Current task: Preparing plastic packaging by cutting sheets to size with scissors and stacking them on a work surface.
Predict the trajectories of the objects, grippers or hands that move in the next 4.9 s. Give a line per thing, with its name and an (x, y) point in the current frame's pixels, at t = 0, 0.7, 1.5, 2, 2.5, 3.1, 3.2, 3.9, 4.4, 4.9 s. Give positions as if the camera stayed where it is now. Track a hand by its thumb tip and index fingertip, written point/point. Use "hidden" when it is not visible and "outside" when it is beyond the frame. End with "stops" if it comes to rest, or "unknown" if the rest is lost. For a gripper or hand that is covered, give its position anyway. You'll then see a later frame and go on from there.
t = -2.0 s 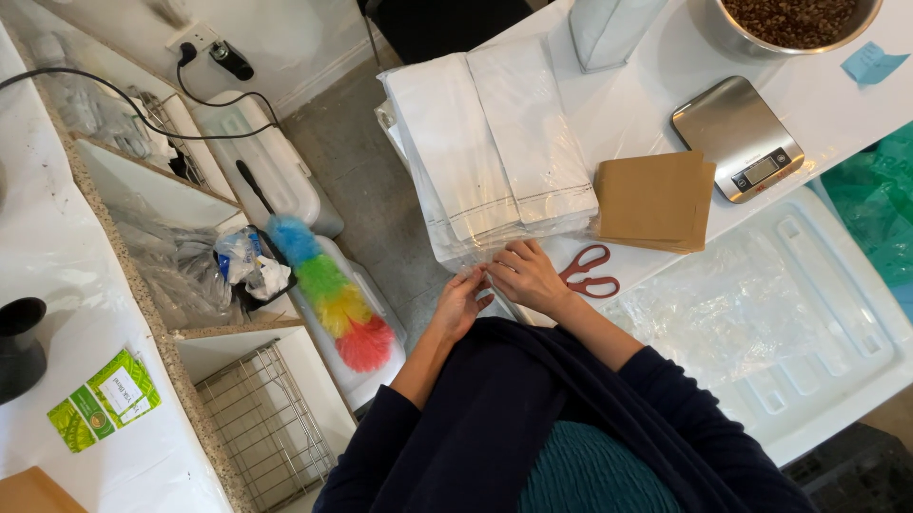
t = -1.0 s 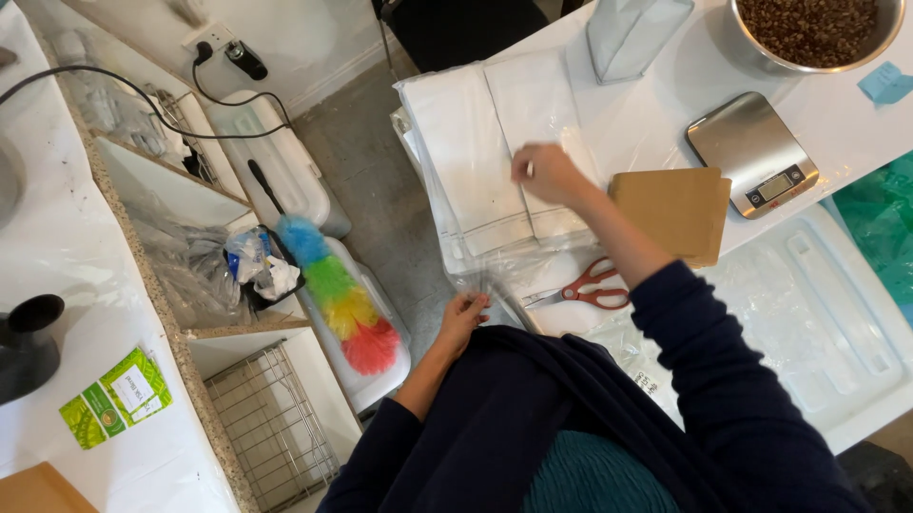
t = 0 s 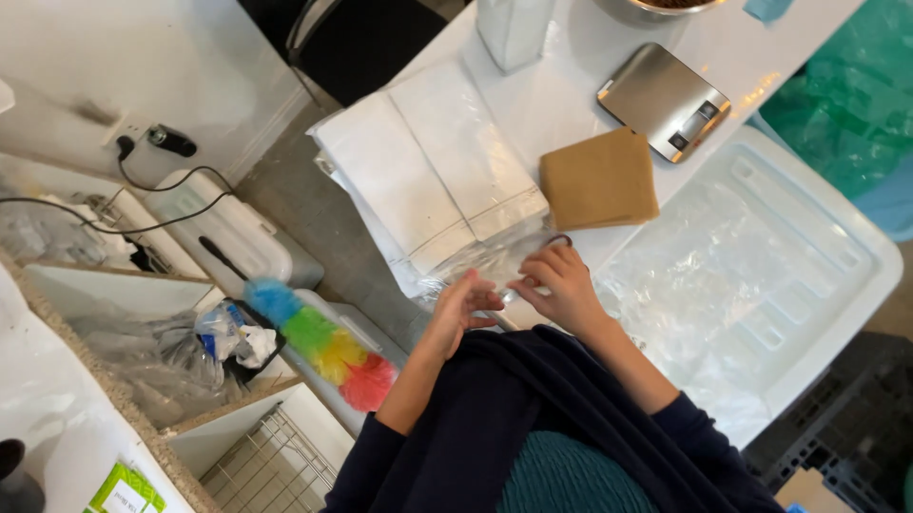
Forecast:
strip of clear tape: (506, 295) (547, 338) (541, 324) (540, 328) (537, 325) (536, 331) (534, 331) (535, 332) (528, 330) (535, 334)
left hand: (477, 273)/(494, 287) (545, 333)/(546, 333) (532, 337)/(543, 327) (524, 343)/(542, 329) (525, 345)/(543, 330) (524, 350)/(541, 333) (524, 350)/(540, 332) (533, 345)/(535, 341) (521, 346)/(532, 334) (519, 349)/(540, 329)
right hand: (510, 282)/(520, 274) (553, 344)/(553, 333) (541, 317)/(550, 327) (545, 324)/(552, 332) (544, 323)/(553, 333) (558, 325)/(567, 329) (573, 324)/(583, 330) (538, 327)/(547, 336) stops

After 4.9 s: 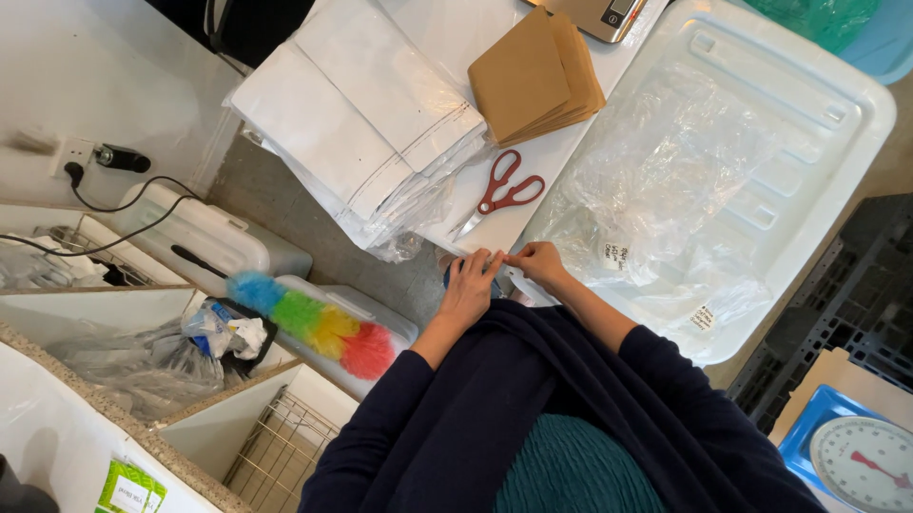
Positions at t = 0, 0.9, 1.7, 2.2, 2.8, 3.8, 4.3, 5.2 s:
red-handled scissors: (491, 200) (491, 200) (490, 201) (493, 204) (504, 218) (483, 200) (403, 180) (417, 155)
plastic-wrapped pack of white pouches: (357, 117) (357, 117) (357, 117) (339, 117) (333, 105) (340, 108) (340, 118) (345, 115)
left hand: (485, 277)/(501, 252) (509, 264)/(498, 246) (401, 231)/(406, 238) (336, 233)/(348, 234) (383, 202)/(368, 205) (411, 188)/(409, 187) (386, 188)/(393, 196) (400, 181)/(414, 182)
right hand: (502, 257)/(514, 260) (511, 256)/(527, 251) (523, 202)/(510, 181) (520, 209)/(512, 185) (527, 234)/(530, 215) (481, 235)/(499, 219) (427, 187)/(426, 170) (440, 174)/(440, 152)

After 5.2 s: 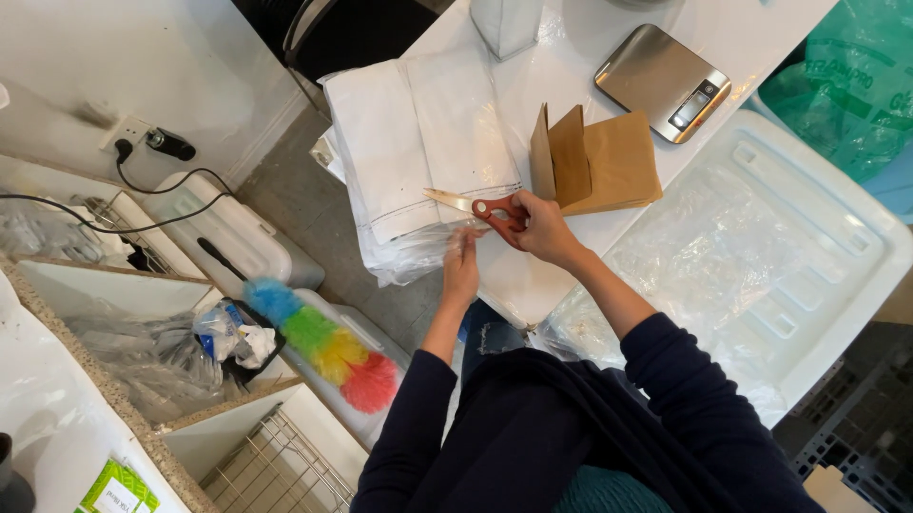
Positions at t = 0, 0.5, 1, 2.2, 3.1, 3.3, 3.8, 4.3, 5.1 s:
red-handled scissors: (486, 211) (462, 236) (477, 215) (479, 216) (544, 272) (509, 258) (466, 245) (516, 254) (554, 289)
left hand: (468, 233)/(479, 236) (458, 250)/(465, 250) (462, 247)/(463, 248) (468, 260)/(474, 253) (494, 258)/(478, 255) (498, 254)/(479, 256) (493, 256)/(478, 256) (490, 250)/(487, 249) (495, 247)/(483, 244)
right hand: (506, 233)/(511, 213) (487, 248)/(488, 227) (494, 236)/(501, 219) (496, 239)/(505, 221) (539, 306)/(561, 289) (511, 276)/(524, 259) (492, 250)/(494, 239) (517, 290)/(541, 262) (556, 316)/(572, 292)

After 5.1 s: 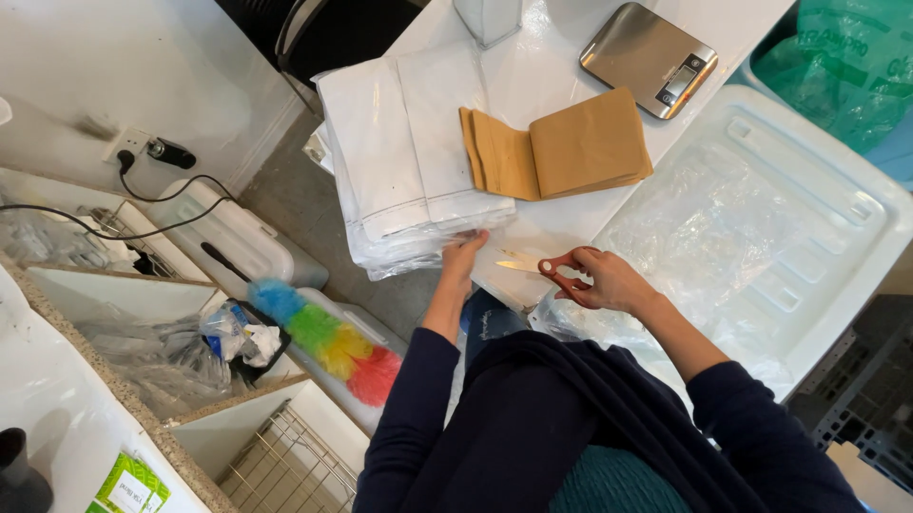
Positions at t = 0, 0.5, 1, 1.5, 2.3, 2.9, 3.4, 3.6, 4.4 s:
red-handled scissors: (552, 269) (534, 266) (528, 276) (539, 277) (534, 259) (529, 256) (533, 256) (532, 254) (543, 244)
left hand: (493, 232)/(481, 231) (467, 233)/(462, 232) (478, 236)/(471, 237) (485, 256)/(479, 243) (475, 237)/(469, 240) (475, 238)/(474, 239) (474, 239)/(470, 239) (474, 240)/(472, 240) (467, 234)/(474, 241)
right hand: (555, 296)/(570, 271) (554, 289)/(562, 266) (555, 295)/(560, 273) (559, 300)/(569, 278) (557, 279)/(565, 261) (557, 270)/(564, 254) (559, 269)/(566, 254) (560, 267)/(565, 251) (570, 255)/(565, 232)

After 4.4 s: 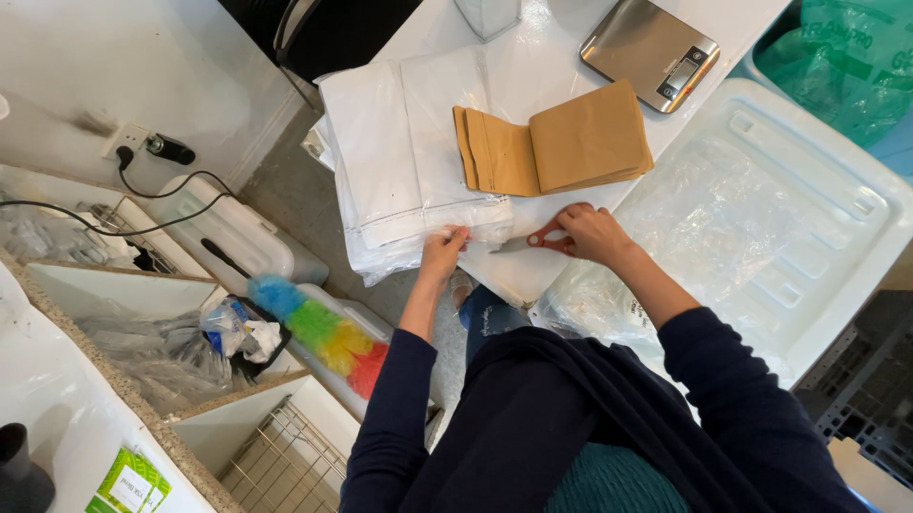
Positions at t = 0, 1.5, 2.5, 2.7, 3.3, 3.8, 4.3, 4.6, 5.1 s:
left hand: (464, 229)/(471, 236) (464, 255)/(465, 263) (473, 264)/(474, 260) (473, 266)/(473, 259) (474, 269)/(476, 266) (470, 268)/(475, 266) (481, 264)/(476, 262) (479, 265)/(472, 262) (502, 259)/(468, 249)
right hand: (568, 249)/(562, 226) (466, 249)/(466, 244) (479, 264)/(480, 260) (475, 271)/(479, 257) (479, 260)/(482, 261) (485, 252)/(485, 252) (483, 265)/(485, 261) (482, 261)/(485, 258) (488, 250)/(484, 247)

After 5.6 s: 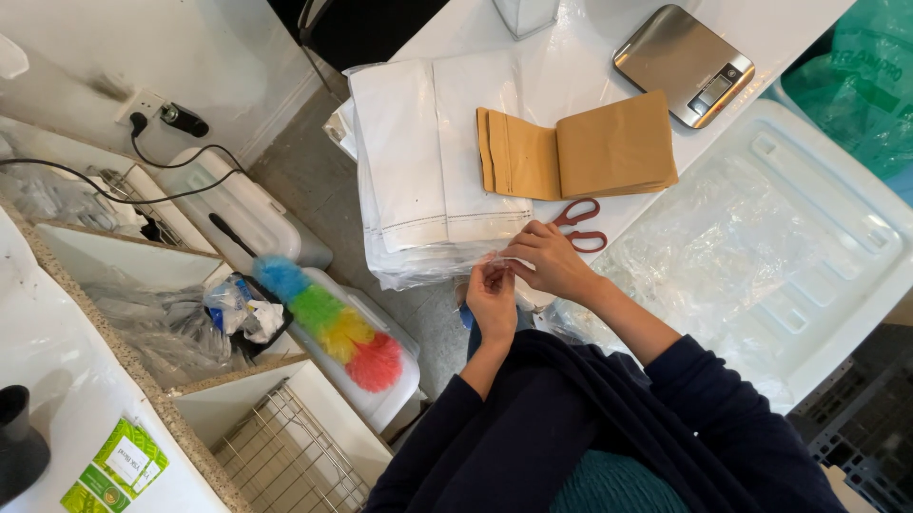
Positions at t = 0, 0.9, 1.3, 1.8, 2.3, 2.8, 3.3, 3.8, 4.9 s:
strip of clear tape: (495, 256) (495, 248) (492, 255) (484, 226) (496, 160) (597, 220) (600, 249) (579, 277) (556, 298)
left hand: (512, 270)/(497, 254) (513, 282)/(486, 251) (515, 282)/(486, 249) (505, 288)/(484, 257) (517, 309)/(510, 297) (572, 273)/(554, 266) (604, 274)/(595, 279) (565, 273)/(567, 272) (547, 294)/(546, 290)
right hand: (506, 263)/(506, 258) (506, 246)/(506, 247) (500, 262)/(498, 258) (491, 223)/(491, 224) (502, 160)/(502, 160) (601, 227)/(598, 193) (629, 255)/(625, 235) (591, 272)/(592, 271) (567, 298)/(567, 297)

